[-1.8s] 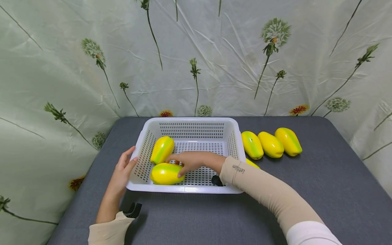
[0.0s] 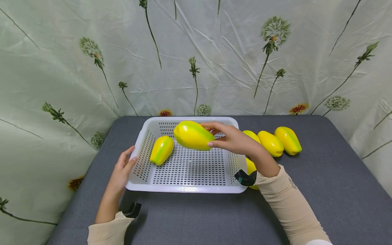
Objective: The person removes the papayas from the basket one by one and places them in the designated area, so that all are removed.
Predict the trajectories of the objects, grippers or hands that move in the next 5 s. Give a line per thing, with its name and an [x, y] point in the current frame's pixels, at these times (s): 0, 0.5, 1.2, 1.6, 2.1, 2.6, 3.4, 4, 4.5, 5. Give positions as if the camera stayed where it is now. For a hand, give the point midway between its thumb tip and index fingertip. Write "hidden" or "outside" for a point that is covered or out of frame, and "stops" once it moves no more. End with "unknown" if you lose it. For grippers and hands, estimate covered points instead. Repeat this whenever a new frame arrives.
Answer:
yellow-green papaya: [194, 135] [225, 139] [263, 149] [273, 164] [273, 171] stops
right hand: [202, 136] [235, 141] [273, 152] [280, 166] [279, 172] [281, 168] [274, 151] [253, 134] [213, 126] [178, 139]

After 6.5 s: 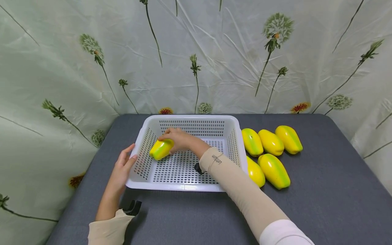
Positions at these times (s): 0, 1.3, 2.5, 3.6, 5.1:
yellow-green papaya: [162, 148] [166, 146] [175, 132] [213, 127] [285, 152]
right hand: [161, 147] [165, 144] [178, 130] [216, 126] [289, 152]

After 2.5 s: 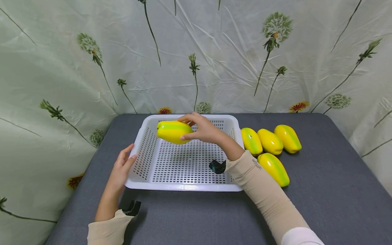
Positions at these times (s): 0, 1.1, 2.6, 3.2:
yellow-green papaya: [175, 132] [212, 127] [284, 151] [296, 164]
right hand: [177, 130] [215, 126] [289, 152] [300, 164]

